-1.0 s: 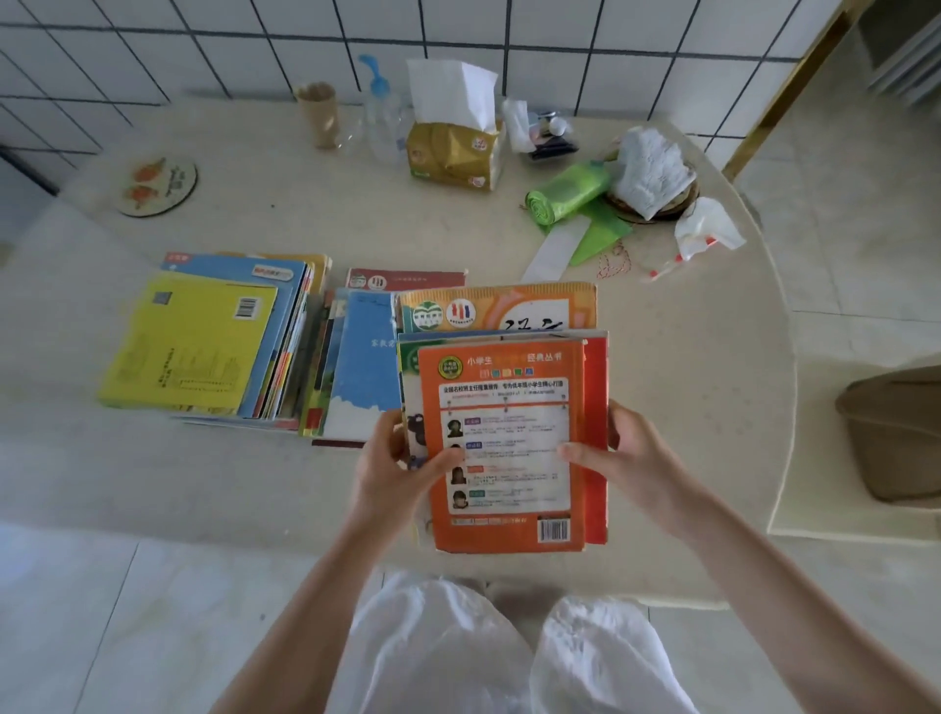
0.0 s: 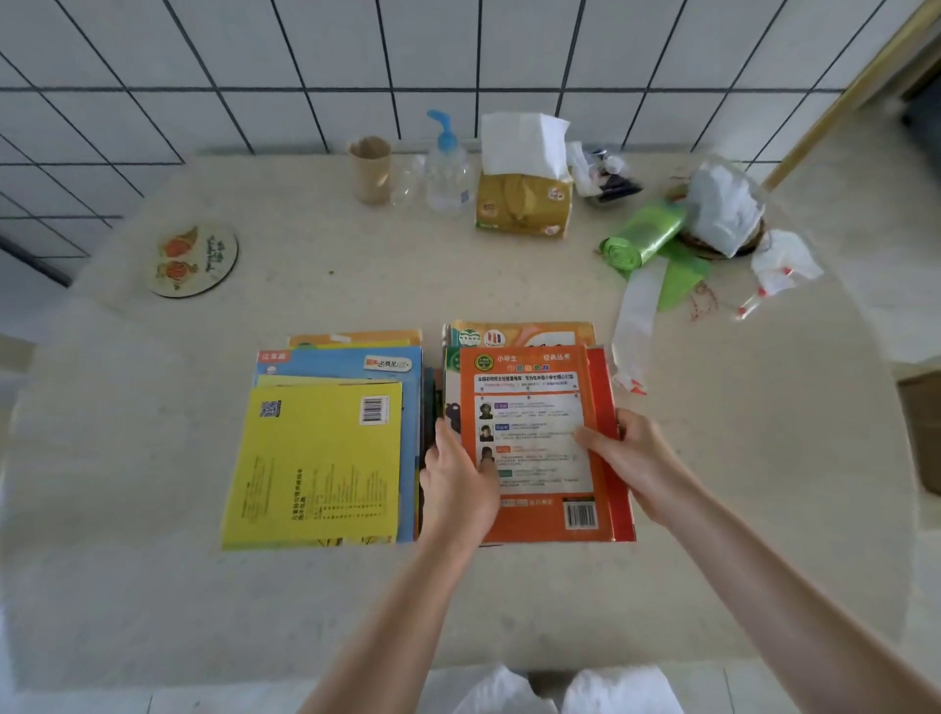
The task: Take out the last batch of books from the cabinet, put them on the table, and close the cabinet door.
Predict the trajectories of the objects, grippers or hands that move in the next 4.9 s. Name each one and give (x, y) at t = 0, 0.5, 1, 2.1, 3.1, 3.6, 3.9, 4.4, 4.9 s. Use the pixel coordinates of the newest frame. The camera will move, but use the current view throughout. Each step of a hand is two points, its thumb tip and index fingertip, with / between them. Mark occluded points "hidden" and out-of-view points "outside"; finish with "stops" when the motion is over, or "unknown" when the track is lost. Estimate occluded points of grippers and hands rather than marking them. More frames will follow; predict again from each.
left hand: (489, 450)/(463, 422) (495, 471)/(466, 439) (509, 485)/(485, 430) outside unknown
right hand: (574, 430)/(576, 420) (571, 433)/(575, 412) (618, 465)/(625, 426) outside unknown

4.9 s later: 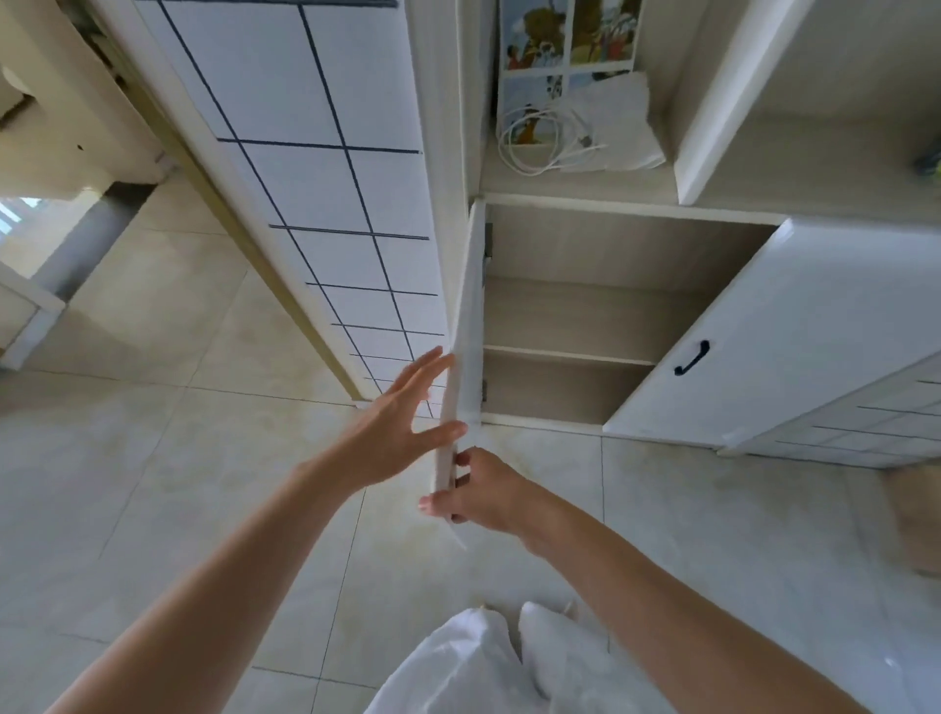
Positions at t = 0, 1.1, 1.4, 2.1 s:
white cabinet door: (465, 361) (537, 342) (536, 333) (533, 330)
left hand: (470, 427)/(459, 355) (666, 287)/(657, 255) (633, 259)/(655, 222) (604, 264)/(642, 202)
right hand: (418, 499)/(446, 463) (769, 332)/(754, 294) (771, 277)/(758, 244) (773, 253)/(758, 213)

